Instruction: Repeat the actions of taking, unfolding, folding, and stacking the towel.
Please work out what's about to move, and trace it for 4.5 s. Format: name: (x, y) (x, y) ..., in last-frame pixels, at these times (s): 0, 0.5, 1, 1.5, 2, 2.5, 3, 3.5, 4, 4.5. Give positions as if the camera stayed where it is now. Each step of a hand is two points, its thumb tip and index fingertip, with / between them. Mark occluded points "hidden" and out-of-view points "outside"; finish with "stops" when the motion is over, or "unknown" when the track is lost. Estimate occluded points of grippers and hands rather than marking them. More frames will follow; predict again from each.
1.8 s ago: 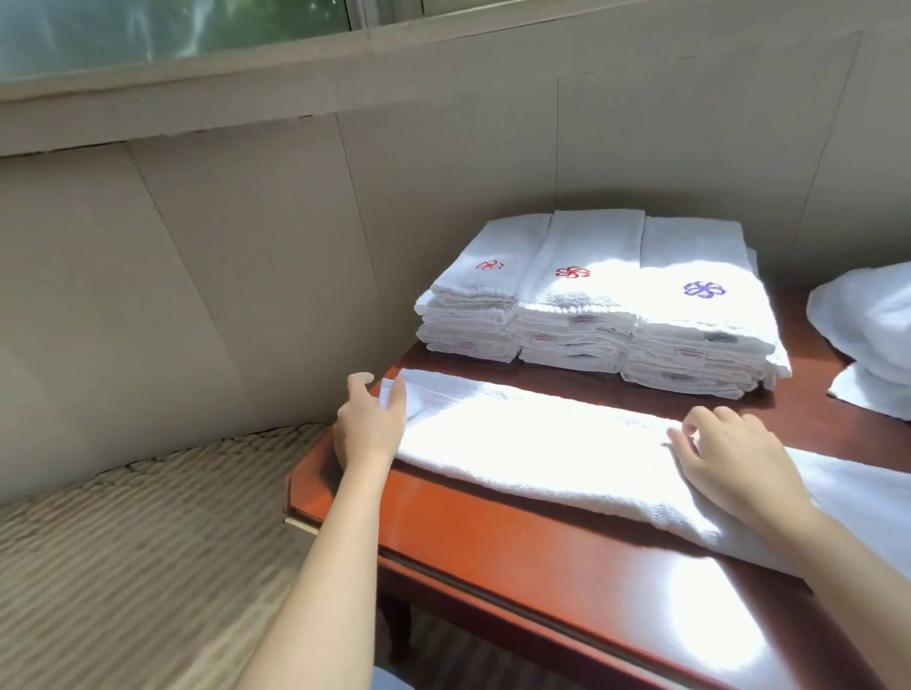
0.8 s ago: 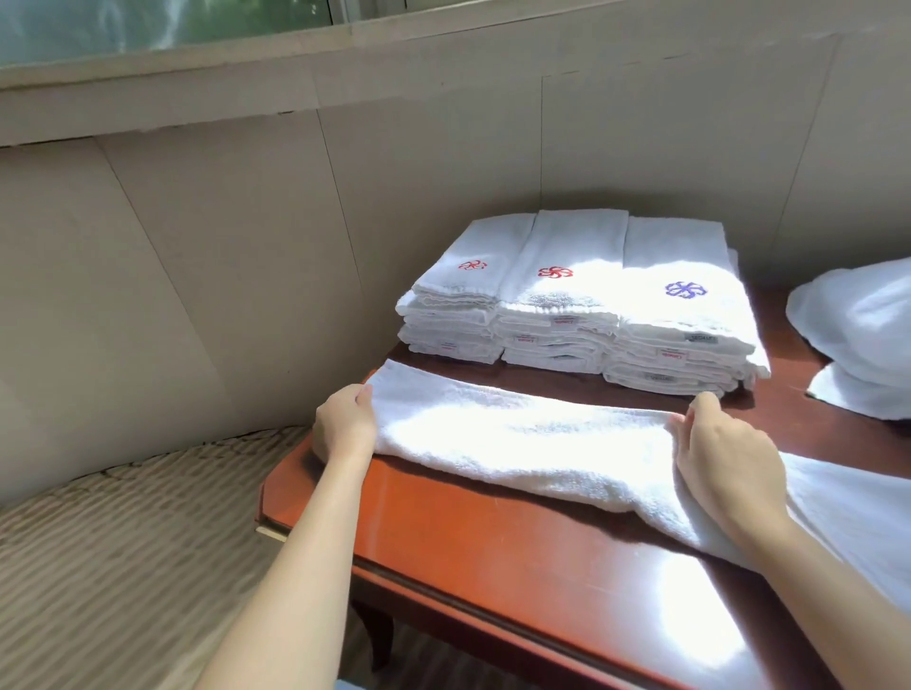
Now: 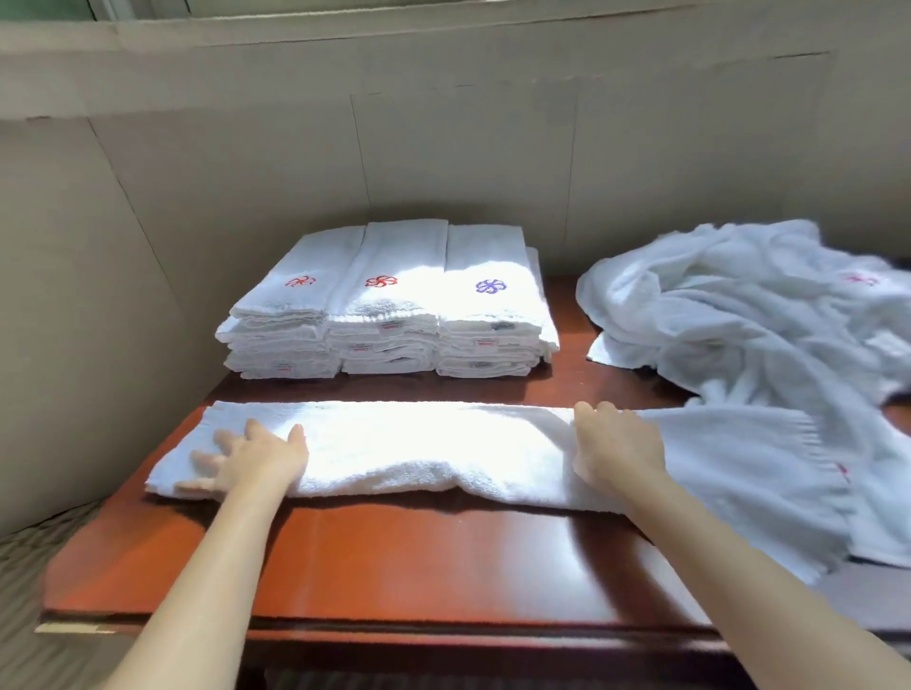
white towel with blue flower emblem: (520, 455) (435, 448) (472, 446) (476, 447) (479, 448) (476, 448) (464, 454) (501, 459) (495, 453) (490, 453)
left hand: (294, 425)/(247, 425) (528, 415)/(508, 394) (579, 427)/(571, 395) (588, 437)/(571, 401) (584, 439)/(574, 410) (586, 440)/(575, 410) (536, 446)/(524, 412) (463, 474)/(455, 426) (269, 452)/(234, 436) (197, 457)/(137, 468)
right hand: (588, 433)/(581, 425) (767, 447)/(757, 432) (799, 400)/(790, 374) (769, 452)/(770, 408) (814, 418)/(784, 388) (802, 440)/(794, 415) (836, 445)/(825, 438) (557, 446)/(556, 417) (412, 472)/(406, 437) (407, 480)/(392, 445)

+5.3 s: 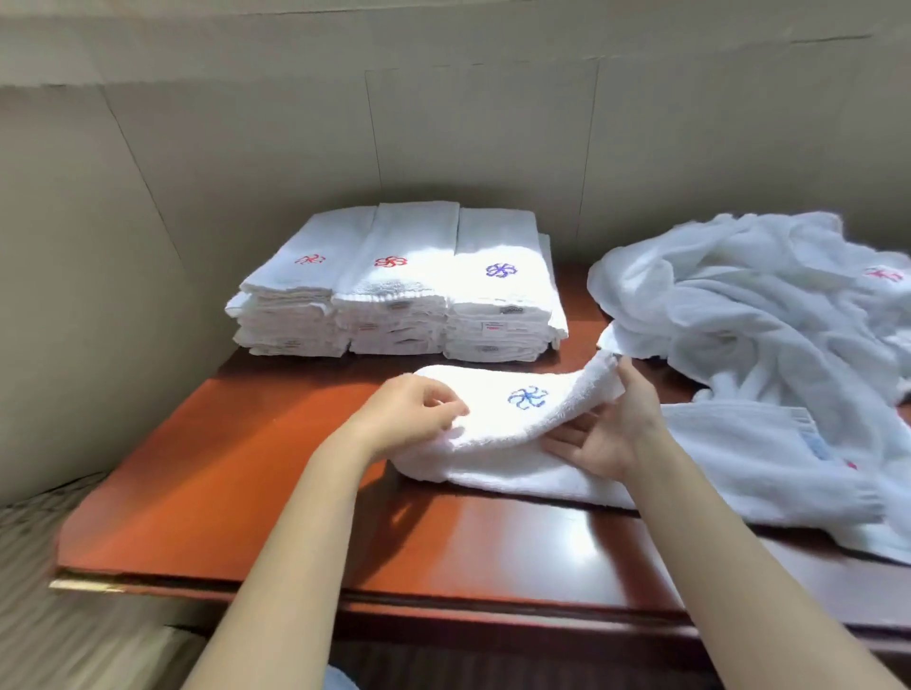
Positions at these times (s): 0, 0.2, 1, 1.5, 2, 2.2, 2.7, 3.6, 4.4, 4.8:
white towel with blue flower emblem: (520, 441) (528, 438) (591, 425) (633, 449) (539, 438) (544, 433) (548, 439) (473, 492) (535, 311) (500, 261)
left hand: (462, 403)/(472, 412) (436, 394)/(428, 377) (469, 380)/(435, 394) (546, 422)/(517, 426) (443, 397)/(409, 412) (441, 393)/(408, 408) (444, 393)/(405, 403) (410, 408)/(395, 404) (478, 182)/(469, 135) (471, 188)/(457, 193)
right hand: (607, 350)/(551, 383) (605, 363)/(581, 384) (726, 351)/(712, 350) (808, 422)/(836, 448) (707, 427)/(711, 445) (714, 413)/(711, 418) (723, 431)/(726, 398) (516, 485)/(550, 535) (578, 135)/(578, 169) (523, 167)/(536, 171)

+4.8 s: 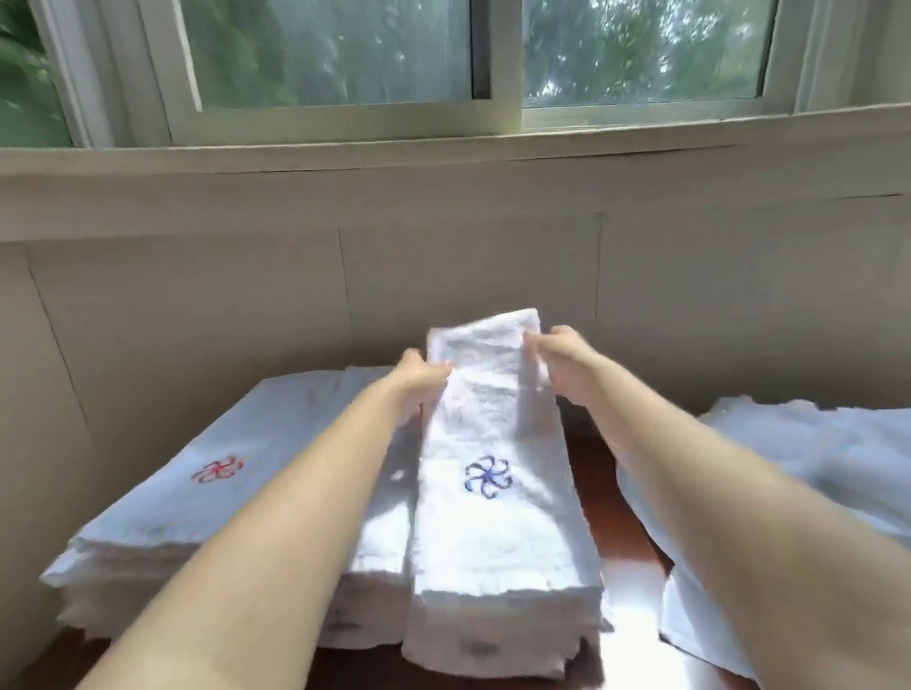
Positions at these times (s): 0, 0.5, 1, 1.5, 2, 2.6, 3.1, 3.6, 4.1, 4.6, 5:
white towel with red flower emblem: (840, 498) (840, 498) (840, 498) (840, 498) outside outside outside outside outside outside outside
left hand: (454, 367)/(436, 370) (452, 398)/(443, 378) (446, 485)/(430, 490) (426, 565)/(398, 529) outside outside outside outside outside outside outside
right hand: (522, 340)/(538, 343) (520, 398)/(535, 379) (543, 471)/(549, 478) (545, 546)/(543, 553) outside outside outside outside outside outside outside

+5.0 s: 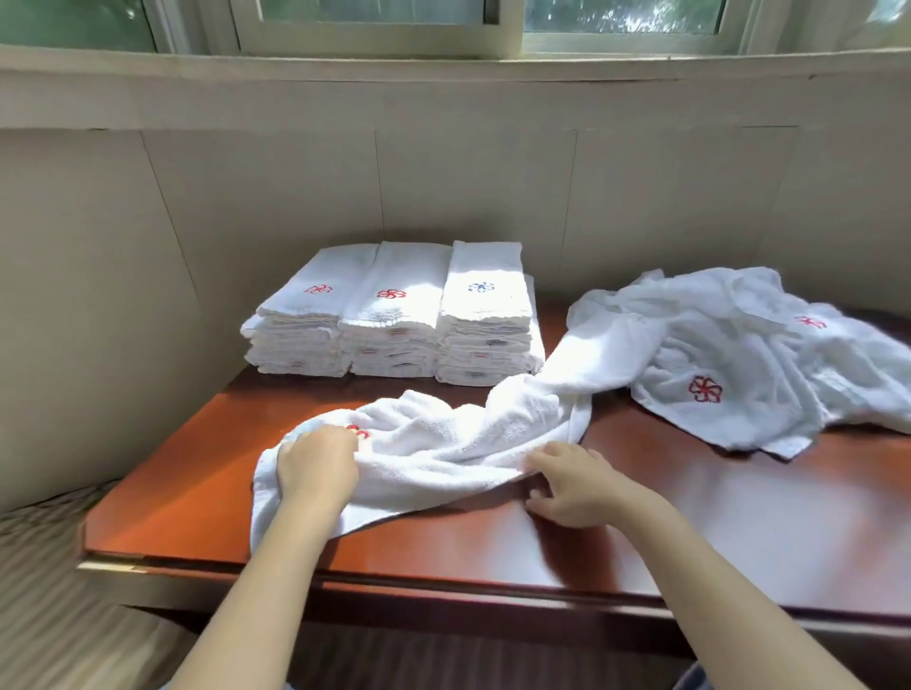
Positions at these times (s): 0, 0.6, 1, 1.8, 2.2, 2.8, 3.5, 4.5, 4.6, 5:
white towel with red flower emblem: (498, 424) (495, 454) (475, 437) (571, 335) (540, 410) (518, 513) (513, 520) (434, 515) (428, 512) (443, 510)
left hand: (340, 448)/(352, 445) (397, 476)/(421, 460) (286, 398)/(315, 385) (147, 62)/(180, 22) (316, 214)/(315, 183) (448, 428)/(421, 408) (296, 473)/(244, 452) (507, 439)/(502, 436) (542, 457)/(533, 446) (575, 451)/(570, 438)
right hand: (529, 497)/(524, 475) (499, 538)/(530, 520) (622, 420)/(616, 434) outside (654, 259)/(665, 214) (557, 434)/(553, 429) (603, 440)/(596, 436) (715, 479)/(735, 489) (736, 506)/(739, 514) (810, 434)/(815, 426)

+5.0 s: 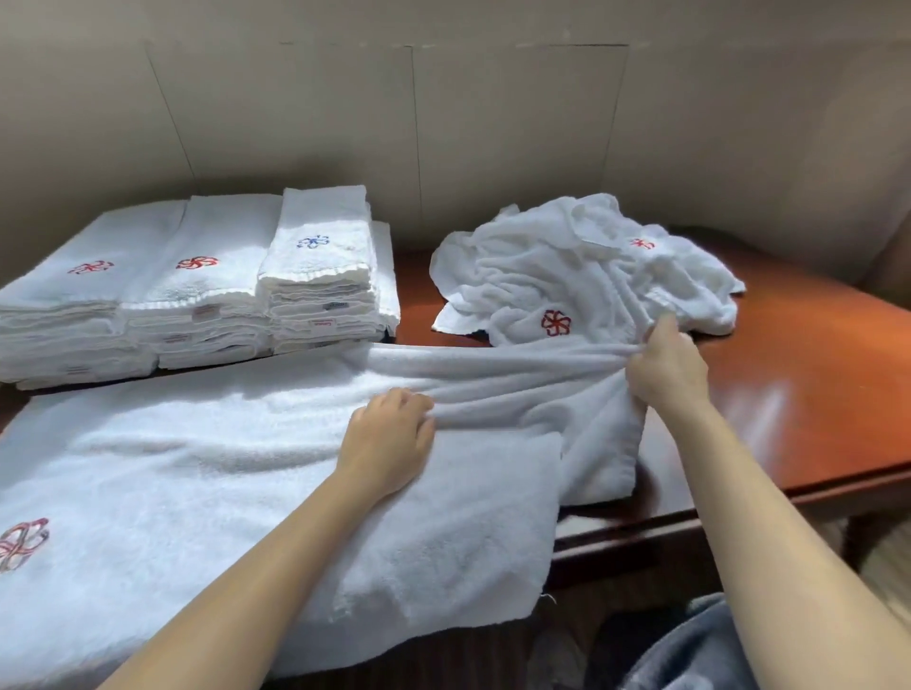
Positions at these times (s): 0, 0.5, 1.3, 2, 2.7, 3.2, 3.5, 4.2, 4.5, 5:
white towel with red flower emblem: (327, 491) (333, 493) (370, 475) (346, 498) (363, 492) (353, 474) (374, 485) (372, 496) (373, 503) (378, 504)
left hand: (429, 412)/(427, 398) (430, 402)/(428, 377) (427, 399)/(426, 380) (250, 413)/(242, 414) (203, 407)/(221, 386) (140, 374)/(140, 365) (138, 411)/(167, 392) (108, 463)/(80, 417) (97, 491)/(35, 466) outside
right hand: (639, 353)/(643, 345) (598, 432)/(625, 461) (760, 431)/(743, 399) (390, 386)/(405, 382) (442, 372)/(438, 355) (495, 321)/(499, 313) (507, 352)/(509, 347) (522, 375)/(533, 380) (522, 403)/(523, 381) (403, 418)/(391, 427)

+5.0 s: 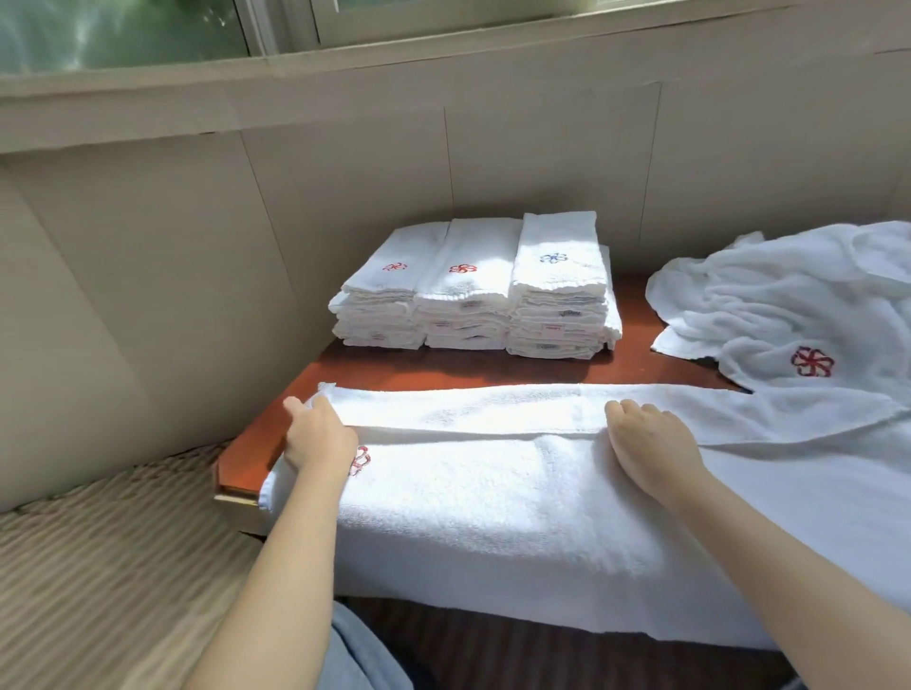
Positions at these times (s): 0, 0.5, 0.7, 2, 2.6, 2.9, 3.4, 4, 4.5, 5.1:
white towel with red flower emblem: (598, 491) (594, 484) (584, 481) (549, 494) (541, 490) (584, 491) (592, 488) stops
left hand: (330, 434)/(321, 413) (301, 404)/(305, 389) (291, 390)/(290, 389) (390, 380)/(376, 369) (600, 421)/(589, 402) (696, 420)/(694, 419) (693, 416)/(693, 403) (698, 428)/(693, 404) stops
right hand: (630, 421)/(616, 427) (628, 415)/(618, 417) (655, 402)/(649, 400) (660, 412)/(656, 391) (823, 448)/(826, 400) (903, 449)/(904, 436) outside (863, 410)/(900, 417) outside outside

